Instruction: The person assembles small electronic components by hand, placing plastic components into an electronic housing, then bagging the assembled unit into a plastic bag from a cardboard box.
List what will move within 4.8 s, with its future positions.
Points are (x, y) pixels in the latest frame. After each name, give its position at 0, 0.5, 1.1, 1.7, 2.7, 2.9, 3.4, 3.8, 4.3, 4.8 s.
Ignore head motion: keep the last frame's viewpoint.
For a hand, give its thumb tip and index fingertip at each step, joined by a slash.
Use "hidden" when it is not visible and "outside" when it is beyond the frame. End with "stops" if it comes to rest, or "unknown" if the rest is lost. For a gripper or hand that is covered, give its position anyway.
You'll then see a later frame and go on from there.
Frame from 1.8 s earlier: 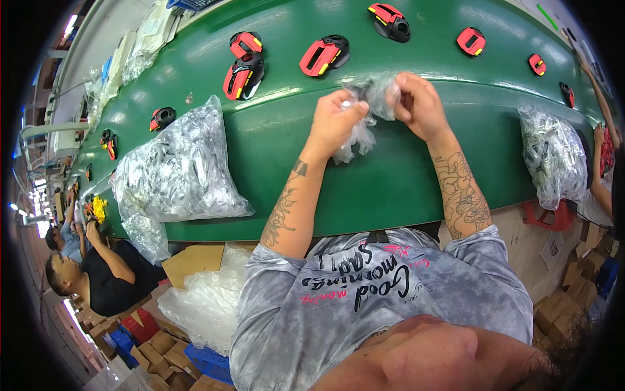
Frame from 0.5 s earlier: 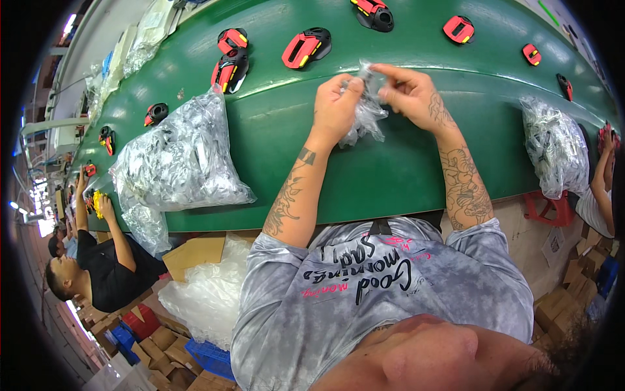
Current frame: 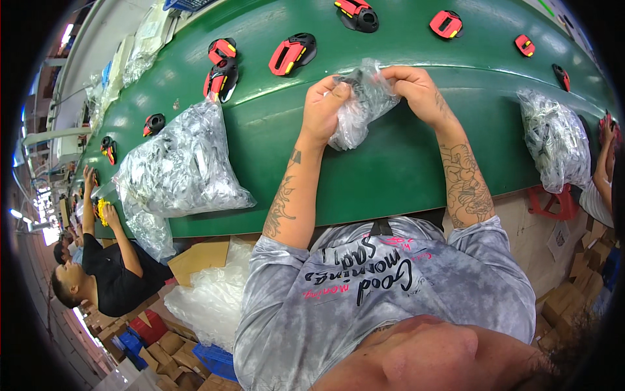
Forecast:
crumpled clear plastic bags: (361, 104) (368, 101) (369, 97) (358, 103) (354, 105) (361, 115) (247, 104) (341, 114) (353, 120) (359, 119)
red and black mouse housing: (293, 54) (293, 54) (293, 54) (293, 54) (293, 54) (293, 54) (248, 67) (346, 70) (363, 76) (360, 75)
small black plastic insert: hidden hidden hidden hidden (381, 65) (358, 85) (388, 50) (383, 70) (373, 72) hidden
left hand: (345, 82)/(353, 87) (358, 85)/(359, 98) (358, 83)/(350, 99) (347, 76)/(342, 84) (349, 88)/(345, 61) (363, 93)/(347, 78) (246, 73)/(228, 68) (343, 88)/(312, 57) (358, 92)/(349, 65) (356, 85)/(352, 69)
right hand: (392, 82)/(376, 76) (379, 90)/(366, 80) (376, 85)/(376, 78) (374, 88)/(381, 89) (385, 63)/(381, 63) (359, 83)/(360, 84) (407, 44)/(401, 46) (382, 74)/(383, 62) (377, 77)/(377, 60) (371, 81)/(384, 56)

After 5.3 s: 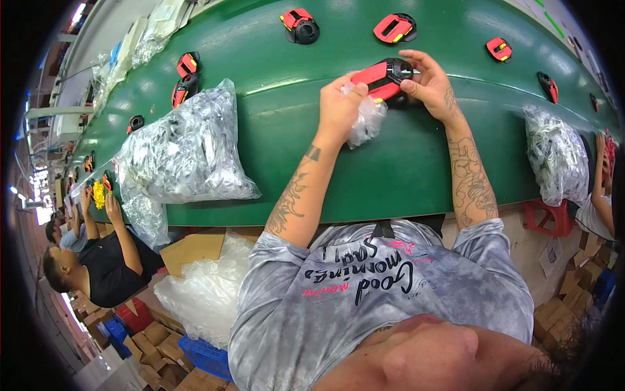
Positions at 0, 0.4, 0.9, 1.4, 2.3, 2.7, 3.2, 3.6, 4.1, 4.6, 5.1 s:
crumpled clear plastic bags: (366, 119) (376, 123) (289, 115) (317, 111) (371, 107) (381, 104) (381, 95) (377, 96) (375, 105) (370, 89) (364, 105)
red and black mouse housing: (383, 80) (390, 91) (268, 81) (252, 69) stops
left hand: (365, 83)/(365, 72) (391, 114)/(377, 73) (265, 94)/(241, 78) (170, 127)/(169, 129) (383, 89)/(382, 85) (379, 96)/(376, 90) (381, 93)/(378, 89) (381, 95)/(379, 89) (383, 100)/(377, 103) (346, 70)/(343, 88) (355, 90)/(362, 78)
right hand: (395, 82)/(397, 54) (406, 73)/(404, 57) (398, 69)/(399, 56) (391, 83)/(392, 76) (390, 83)/(387, 82) (421, 69)/(415, 71) (420, 87)/(405, 82) (411, 87)/(402, 83) (402, 88)/(399, 88) (404, 83)/(410, 87) (446, 54)/(439, 52)

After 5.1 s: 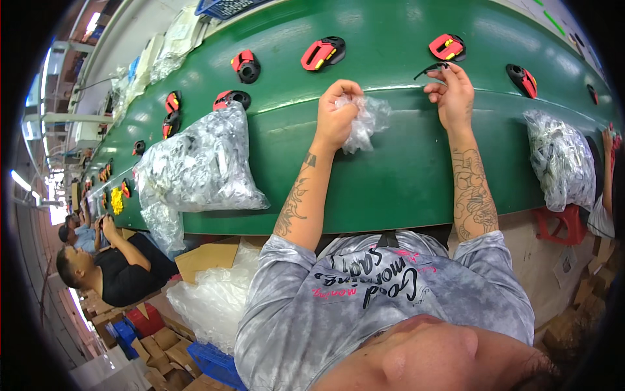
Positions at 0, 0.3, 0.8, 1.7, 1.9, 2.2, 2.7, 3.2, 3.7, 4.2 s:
crumpled clear plastic bags: (364, 121) (315, 96) (370, 137) (368, 139) (368, 139) (368, 139) (377, 141) (375, 138) (380, 143) (350, 135)
red and black mouse housing: (323, 53) (326, 54) (393, 99) (376, 102) (376, 99) (380, 99) (382, 96) (382, 97) (389, 101) (349, 93)
small black plastic insert: (430, 69) (410, 76) (425, 74) (395, 100) (390, 99) (392, 101) hidden hidden hidden hidden
left hand: (355, 107)/(360, 96) (332, 65)/(296, 53) (385, 116)/(361, 88) (379, 114)/(375, 89) (379, 114)/(373, 88) (379, 113)/(374, 87) (378, 107)/(376, 92) (375, 106)/(374, 93) (387, 124)/(373, 86) (347, 105)/(324, 90)
right hand: (442, 66)/(436, 65) (426, 70)/(420, 67) (424, 72)/(429, 67) (407, 91)/(399, 85) (398, 99)/(398, 83) (398, 103)/(399, 83) (385, 106)/(404, 73) (381, 106)/(397, 78) (393, 88)/(398, 73) (405, 78)/(408, 69)

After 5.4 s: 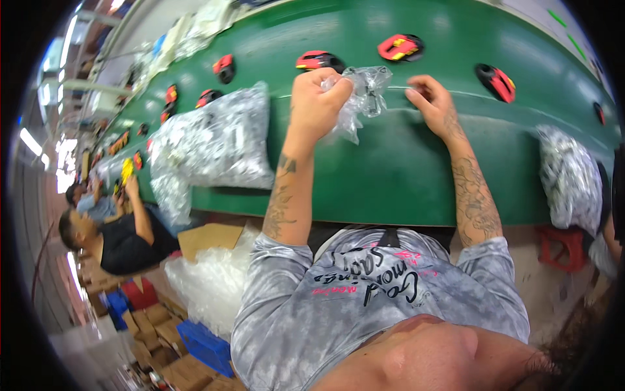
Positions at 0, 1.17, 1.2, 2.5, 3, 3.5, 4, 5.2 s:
crumpled clear plastic bags: (356, 100) (408, 111) (408, 111) (347, 101) (352, 96) (380, 129) (383, 128) (391, 133)
red and black mouse housing: (400, 47) (400, 47) (400, 47) (400, 47) (385, 51) (395, 89) (396, 89) (406, 99)
small black plastic insert: (371, 96) (408, 96) (408, 96) (417, 89) (417, 69) (407, 90) (408, 93) hidden
left hand: (348, 83)/(342, 92) (407, 107)/(404, 118) (407, 107)/(404, 117) (343, 73)/(344, 63) (371, 72)/(347, 58) (398, 112)/(389, 81) (394, 104)/(395, 89) (402, 118)/(391, 81)
right hand: (411, 93)/(411, 88) (457, 78)/(460, 85) (453, 80)/(454, 82) (433, 90)/(425, 76) (430, 86)/(426, 66) (418, 93)/(421, 98) (419, 93)/(424, 98) (418, 85)/(420, 76)

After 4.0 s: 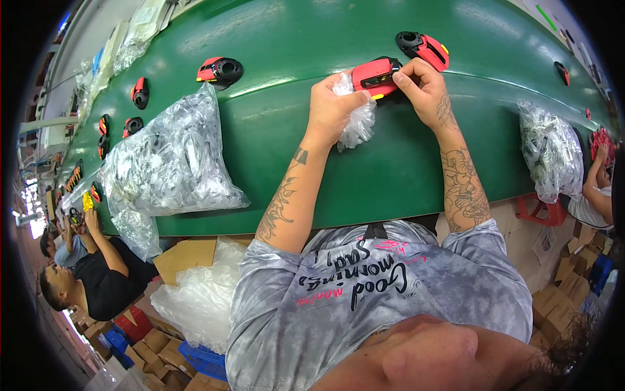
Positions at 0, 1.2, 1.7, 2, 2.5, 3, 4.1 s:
crumpled clear plastic bags: (356, 119) (365, 122) (292, 88) (261, 89) (194, 97) (118, 118) (363, 99)
red and black mouse housing: (376, 77) (385, 86) (286, 48) (267, 54) stops
left hand: (368, 91)/(365, 73) (376, 105)/(360, 64) (289, 57)/(258, 47) (189, 118)/(178, 111) (163, 126)/(163, 129) (122, 127)/(114, 128) (355, 86)/(351, 91)
right hand: (395, 76)/(400, 80) (392, 66)/(392, 55) (395, 56)/(393, 51) (384, 72)/(385, 70) (382, 81)/(383, 75) (385, 86)/(386, 80) (458, 54)/(452, 49)

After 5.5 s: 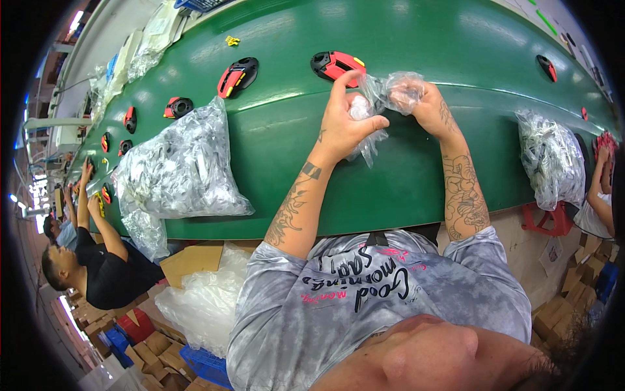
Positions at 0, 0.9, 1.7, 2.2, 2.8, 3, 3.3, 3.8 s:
crumpled clear plastic bags: (373, 108) (303, 130) (353, 139) (352, 136) (353, 137) (353, 137) (355, 135) (362, 138)
red and black mouse housing: (338, 67) (338, 67) (387, 95) (371, 92) (375, 98) (375, 99) (375, 96) (378, 94)
small black plastic insert: hidden (416, 73) (392, 74) (385, 90) (386, 90) (382, 93) (383, 91) hidden
left hand: (380, 111)/(374, 100) (319, 82)/(299, 89) (372, 118)/(355, 85) (365, 115)/(363, 92) (362, 116)/(368, 92) (363, 116)/(367, 92) (368, 111)/(366, 89) (362, 109)/(358, 91)
right hand: (392, 96)/(388, 93) (431, 64)/(431, 72) (412, 72)/(405, 76) (397, 85)/(395, 90) (404, 87)/(403, 88) (394, 89)/(396, 92) (392, 93)/(398, 92) (377, 99)/(388, 71)

